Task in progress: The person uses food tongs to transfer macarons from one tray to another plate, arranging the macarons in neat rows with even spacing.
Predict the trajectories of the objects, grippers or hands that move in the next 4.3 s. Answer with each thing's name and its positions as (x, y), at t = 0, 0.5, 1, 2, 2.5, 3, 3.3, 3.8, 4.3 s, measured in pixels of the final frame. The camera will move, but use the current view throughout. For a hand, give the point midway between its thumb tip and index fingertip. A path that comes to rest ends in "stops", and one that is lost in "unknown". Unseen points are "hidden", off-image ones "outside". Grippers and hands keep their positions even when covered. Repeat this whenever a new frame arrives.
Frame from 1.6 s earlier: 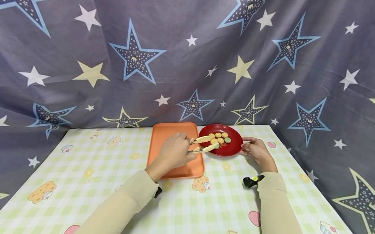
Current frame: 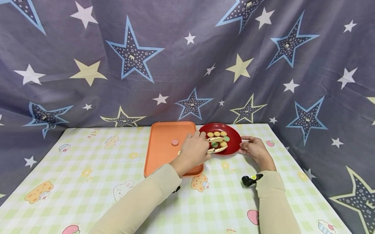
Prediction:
cream food tongs: (213, 144) (214, 144) (203, 142) (161, 148) (158, 148) (160, 148) (161, 146) (167, 142) (184, 140)
pink macaron: (175, 142) (175, 142) (175, 142) (175, 142) (175, 142) (175, 141) (175, 141) (181, 136) (198, 135)
left hand: (200, 154) (200, 154) (187, 152) (148, 155) (144, 157) (148, 157) (149, 156) (155, 150) (170, 149)

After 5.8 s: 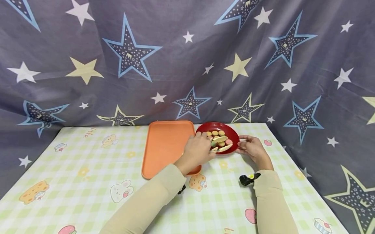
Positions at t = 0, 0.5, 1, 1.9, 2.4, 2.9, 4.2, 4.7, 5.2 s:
cream food tongs: (217, 144) (216, 145) (216, 145) (214, 144) (201, 133) (170, 129) (111, 135) (109, 138) (110, 139)
left hand: (205, 150) (204, 151) (204, 150) (203, 151) (188, 143) (160, 138) (103, 145) (101, 143) (103, 145)

